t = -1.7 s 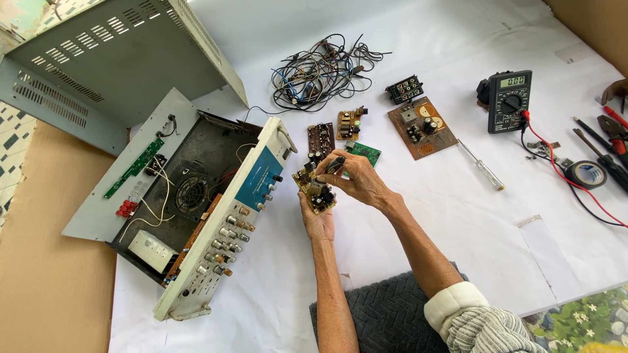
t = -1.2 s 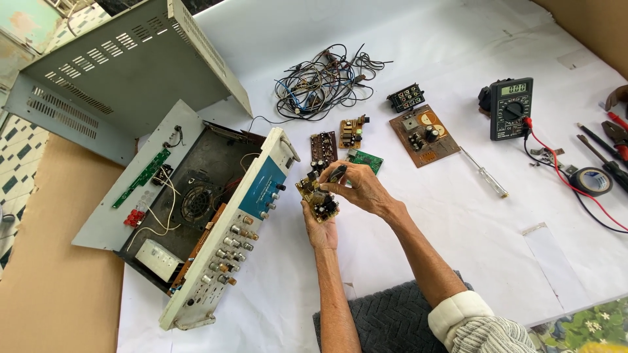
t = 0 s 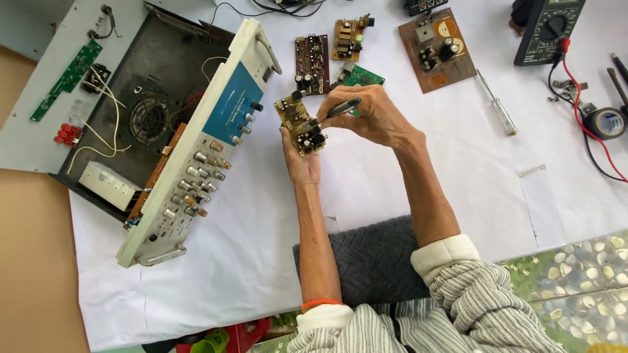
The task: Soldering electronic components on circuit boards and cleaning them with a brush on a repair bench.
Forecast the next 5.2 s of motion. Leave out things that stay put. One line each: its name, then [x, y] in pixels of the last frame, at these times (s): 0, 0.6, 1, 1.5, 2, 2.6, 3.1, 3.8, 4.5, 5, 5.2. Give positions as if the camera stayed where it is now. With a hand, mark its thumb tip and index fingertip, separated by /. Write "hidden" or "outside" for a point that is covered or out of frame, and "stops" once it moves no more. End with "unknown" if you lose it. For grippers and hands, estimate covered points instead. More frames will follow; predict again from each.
small yellow-brown circuit board with capacitors: [300, 124] [292, 127] [291, 128] [292, 127] [295, 124] [295, 124] [291, 125] [288, 127] stops
black-handled paintbrush: [331, 114] [336, 96] [332, 93] [321, 99] [322, 98] [305, 110] [317, 110] [313, 114] [318, 110] [318, 111] [327, 97]
left hand: [280, 126]/[295, 117] [275, 131]/[288, 115] [274, 134]/[285, 115] [275, 131]/[285, 113] [276, 130]/[286, 114] [277, 127]/[279, 111] [272, 132]/[275, 117] [270, 131]/[275, 118] [265, 132]/[281, 123] [265, 135]/[279, 121] [268, 136]/[283, 116]
right hand: [317, 127]/[315, 123] [322, 104]/[322, 98] [319, 96]/[320, 91] [309, 103]/[309, 98] [313, 98]/[313, 94] [293, 115]/[292, 111] [306, 119]/[305, 115] [299, 121]/[300, 119] [306, 116]/[306, 113] [307, 109]/[307, 106] [313, 97]/[318, 96]

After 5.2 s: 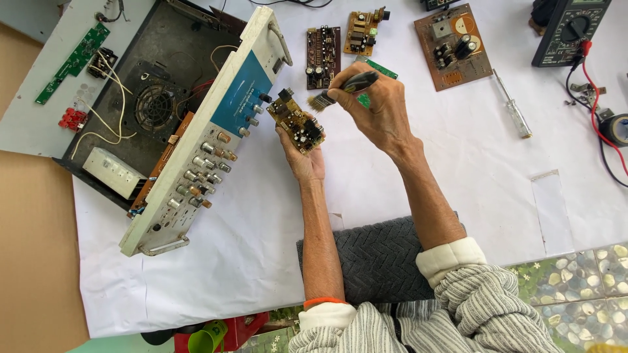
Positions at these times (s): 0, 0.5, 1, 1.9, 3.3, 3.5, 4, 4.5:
small yellow-brown circuit board with capacitors: [295, 123] [296, 117] [294, 118] [300, 117] [312, 111] stops
black-handled paintbrush: [343, 90] [357, 86] [336, 101] [347, 88] [338, 94] [337, 95] [334, 98] [333, 99]
left hand: [279, 128]/[294, 109] [285, 129]/[283, 107] [286, 121]/[277, 104] [292, 120]/[285, 106] [301, 113]/[298, 102] stops
right hand: [328, 90]/[334, 89] [343, 87]/[345, 84] [321, 107]/[324, 106] [333, 86]/[336, 86] [326, 96]/[328, 94] [326, 96]/[328, 96] [321, 100]/[325, 97] [320, 102]/[324, 100]

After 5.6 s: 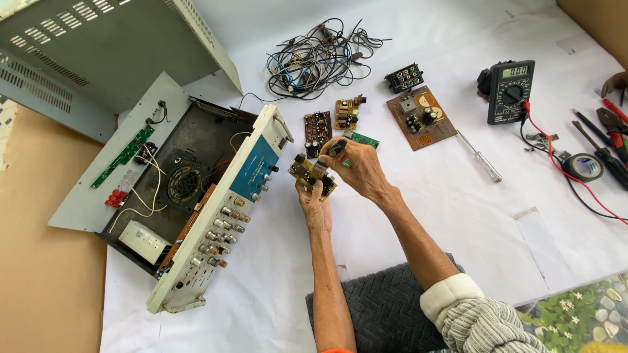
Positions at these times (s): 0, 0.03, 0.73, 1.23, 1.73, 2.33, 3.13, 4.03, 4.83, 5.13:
black-handled paintbrush: [328, 158] [329, 158] [343, 143] [347, 140] [341, 143] [337, 146] [329, 165] [329, 165] [323, 158] [321, 162]
right hand: [320, 156]/[322, 154] [321, 156]/[322, 154] [333, 141]/[337, 140] [339, 136]/[342, 136] [335, 139]/[337, 139] [328, 147]/[329, 144] [321, 168]/[319, 166] [324, 168]/[323, 165] [313, 161]/[313, 156] [315, 159]/[315, 156]

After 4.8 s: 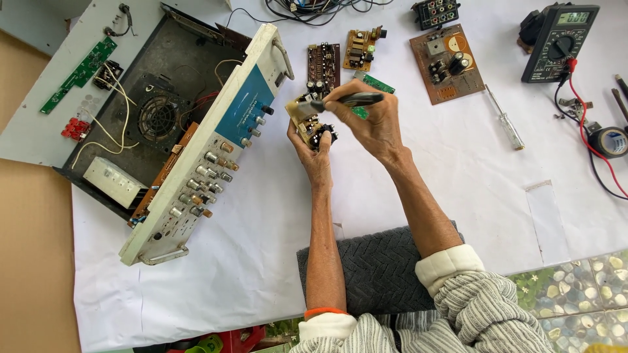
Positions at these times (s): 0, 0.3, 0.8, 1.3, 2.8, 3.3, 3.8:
black-handled paintbrush: [339, 103] [336, 108] [362, 88] [368, 84] [347, 100] [345, 108] [347, 108]
left hand: [326, 129]/[295, 114] [329, 130]/[298, 113] [337, 131]/[308, 113] [330, 131]/[299, 114] stops
right hand: [326, 105]/[326, 99] [329, 103]/[329, 99] [351, 85]/[353, 83] [361, 78]/[362, 78] [340, 99]/[340, 93] [337, 101]/[339, 99] [337, 100]/[340, 100]

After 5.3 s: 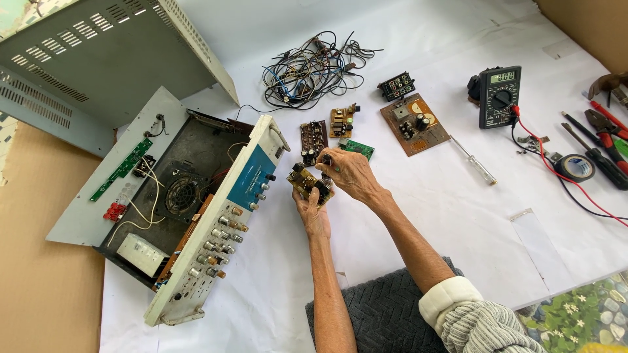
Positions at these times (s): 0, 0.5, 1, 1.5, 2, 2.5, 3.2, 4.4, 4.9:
black-handled paintbrush: [326, 168] [328, 167] [330, 164] [341, 149] [341, 149] [337, 154] [345, 150] [334, 168] [344, 156]
left hand: [314, 185]/[297, 176] [308, 185]/[295, 176] [298, 189]/[289, 173] [301, 191]/[287, 175] [310, 191]/[290, 176] [313, 189]/[291, 175] [306, 192]/[290, 177] [293, 196]/[288, 182] [296, 195]/[291, 181]
right hand: [316, 163]/[320, 164] [320, 162]/[322, 162] [323, 163]/[324, 160] [337, 141]/[339, 143] [342, 137]/[341, 137] [337, 145]/[333, 138] [344, 140]/[337, 135] [325, 151]/[330, 170] [341, 138]/[338, 157]

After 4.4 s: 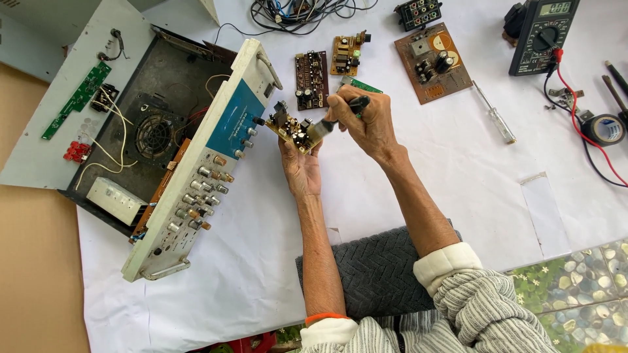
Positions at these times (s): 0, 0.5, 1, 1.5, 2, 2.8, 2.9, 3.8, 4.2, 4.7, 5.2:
small yellow-brown circuit board with capacitors: [292, 129] [295, 129] [294, 127] [295, 132] [298, 133] [293, 131] [294, 130] [299, 132] [303, 130] [308, 130] [311, 127]
black-handled paintbrush: [339, 116] [352, 101] [347, 100] [341, 108] [339, 107] [331, 99] [326, 102] [321, 107] [333, 102] [335, 102] [330, 104]
left hand: [286, 143]/[280, 126] [289, 142]/[284, 125] [289, 140]/[283, 123] [297, 142]/[288, 129] [304, 139]/[289, 129] [304, 135]/[283, 125] [305, 134]/[284, 124] [313, 134]/[288, 124] [313, 136]/[288, 121] stops
right hand: [329, 93]/[333, 117] [351, 77]/[345, 102] [347, 77]/[341, 100] [334, 85]/[332, 107] [337, 84]/[332, 105] [327, 98]/[331, 92] [319, 102]/[324, 96] [317, 103]/[322, 99] [329, 97]/[334, 94] [328, 100]/[335, 94] [320, 103]/[327, 98]

